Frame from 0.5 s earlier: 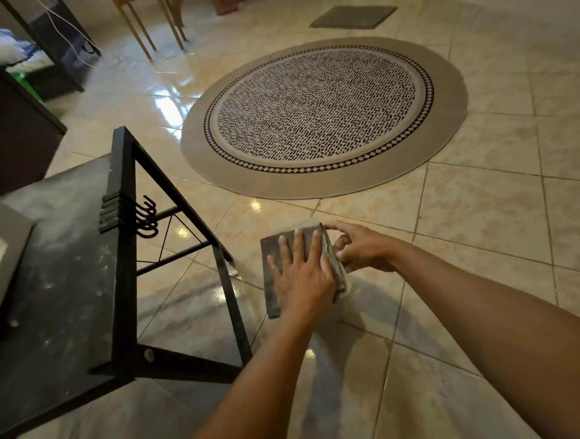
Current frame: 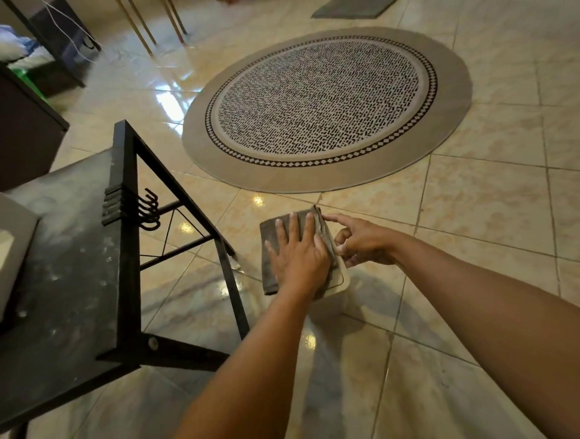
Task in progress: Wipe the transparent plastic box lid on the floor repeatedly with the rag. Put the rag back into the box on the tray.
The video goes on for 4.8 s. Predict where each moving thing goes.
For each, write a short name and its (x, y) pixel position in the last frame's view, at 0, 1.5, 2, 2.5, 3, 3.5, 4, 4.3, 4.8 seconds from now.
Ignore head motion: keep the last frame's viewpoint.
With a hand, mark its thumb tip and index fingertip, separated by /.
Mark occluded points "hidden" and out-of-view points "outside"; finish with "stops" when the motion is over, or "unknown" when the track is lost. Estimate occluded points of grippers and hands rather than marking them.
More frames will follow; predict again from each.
folded gray rag: (295, 252) (293, 251) (305, 253) (318, 252) (322, 249) (310, 186) outside outside outside
left hand: (316, 236)/(306, 211) (308, 233)/(295, 209) (328, 237)/(309, 215) (288, 241)/(289, 259) (291, 234)/(289, 239) (288, 141)/(295, 148) outside outside outside
right hand: (340, 253)/(322, 217) (336, 254)/(322, 216) (344, 251)/(324, 214) (356, 250)/(334, 212) (345, 234)/(331, 208) (308, 151)/(293, 170) outside outside outside

